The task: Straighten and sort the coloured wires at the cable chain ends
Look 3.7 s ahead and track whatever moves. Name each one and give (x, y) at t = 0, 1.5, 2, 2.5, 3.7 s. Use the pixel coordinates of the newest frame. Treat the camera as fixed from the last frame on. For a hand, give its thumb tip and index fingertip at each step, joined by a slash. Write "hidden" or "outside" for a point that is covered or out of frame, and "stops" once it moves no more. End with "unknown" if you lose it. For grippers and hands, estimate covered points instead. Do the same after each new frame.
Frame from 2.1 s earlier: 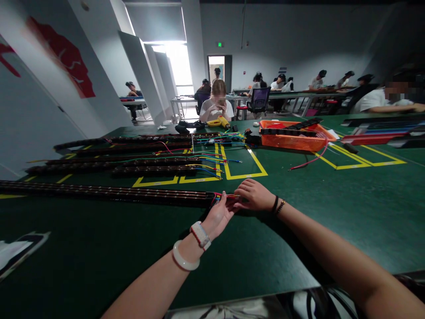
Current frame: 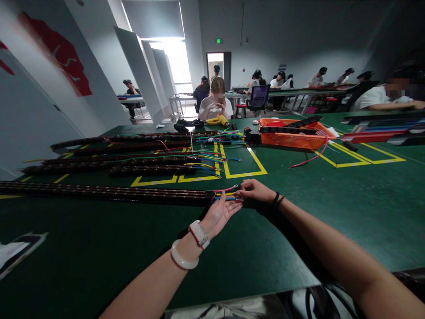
long black cable chain with copper marks and red, yellow and blue wires: (110, 192) (109, 193) (109, 193) (102, 192) (100, 180)
left hand: (226, 193)/(238, 196) (240, 202)/(247, 211) (244, 203)/(248, 214) (248, 206)/(249, 215) (124, 183)/(115, 185)
right hand: (236, 194)/(246, 198) (238, 199)/(245, 206) (234, 201)/(246, 208) (226, 200)/(225, 190) (201, 183)/(202, 176)

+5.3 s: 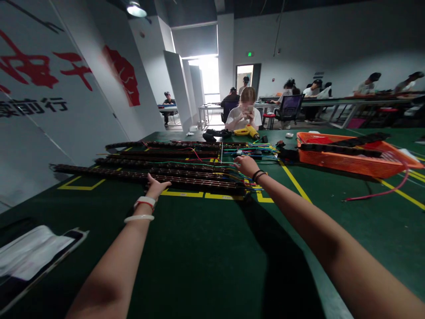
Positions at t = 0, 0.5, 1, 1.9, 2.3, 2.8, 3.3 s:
black cable chain with white zip tie and green, red and blue wires: (178, 153) (178, 153) (172, 156) (163, 169) (158, 166) (137, 185) (132, 201)

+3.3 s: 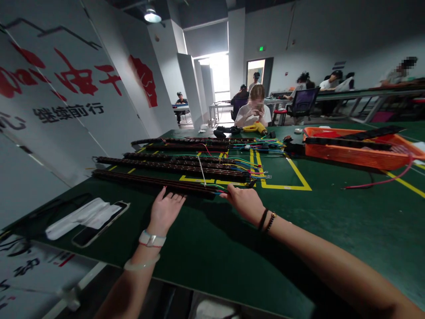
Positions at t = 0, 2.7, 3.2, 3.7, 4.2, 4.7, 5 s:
black cable chain with white zip tie and green, red and blue wires: (159, 183) (157, 187) stops
left hand: (167, 189)/(175, 188) (237, 203)/(241, 199) (237, 202)/(243, 201) (236, 203)/(242, 206) (239, 206)/(247, 206) (238, 204)/(245, 205) (235, 202)/(242, 204)

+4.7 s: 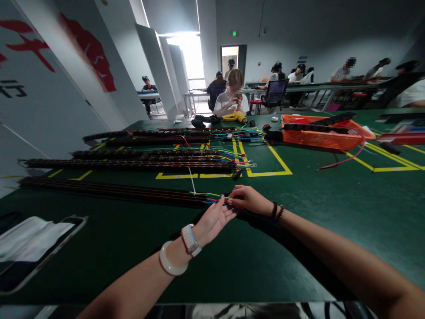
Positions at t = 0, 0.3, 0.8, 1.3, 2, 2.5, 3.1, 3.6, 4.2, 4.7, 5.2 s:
left hand: (227, 198)/(234, 198) (224, 196)/(231, 197) (222, 194)/(234, 198) (225, 198)/(229, 201) (224, 197)/(232, 200) (225, 196)/(233, 197) (225, 196)/(232, 199) (224, 196)/(231, 201) (222, 194)/(234, 198) (221, 196)/(229, 200) (225, 202)/(227, 205)
right hand: (228, 203)/(228, 204) (226, 205)/(225, 204) (220, 205)/(227, 207) (229, 210)/(229, 206) (230, 205)/(232, 206) (226, 209)/(232, 208) (225, 202)/(233, 211) (226, 204)/(231, 208) (225, 203)/(231, 208) (226, 205)/(233, 207) (227, 216)/(226, 212)

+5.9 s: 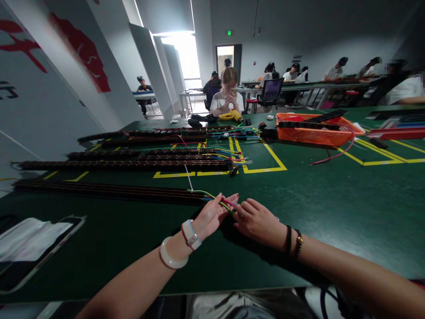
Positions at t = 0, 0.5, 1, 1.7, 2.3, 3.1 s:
left hand: (224, 195)/(225, 199) (221, 189)/(227, 198) (225, 194)/(233, 196) (225, 193)/(235, 195) (225, 194)/(232, 196) (224, 194)/(231, 198)
right hand: (235, 224)/(234, 216) (241, 199)/(240, 197) (238, 176)/(243, 183) (239, 179)/(242, 183) (233, 195)/(243, 196) (233, 189)/(241, 193)

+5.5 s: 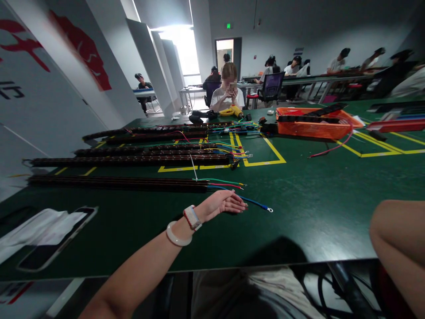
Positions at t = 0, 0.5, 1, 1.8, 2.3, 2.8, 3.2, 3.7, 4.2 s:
left hand: (235, 192)/(242, 202) (235, 191)/(241, 202) (234, 192)/(242, 202) (235, 192)/(242, 202) (224, 186)/(224, 185) (225, 185)/(229, 187) stops

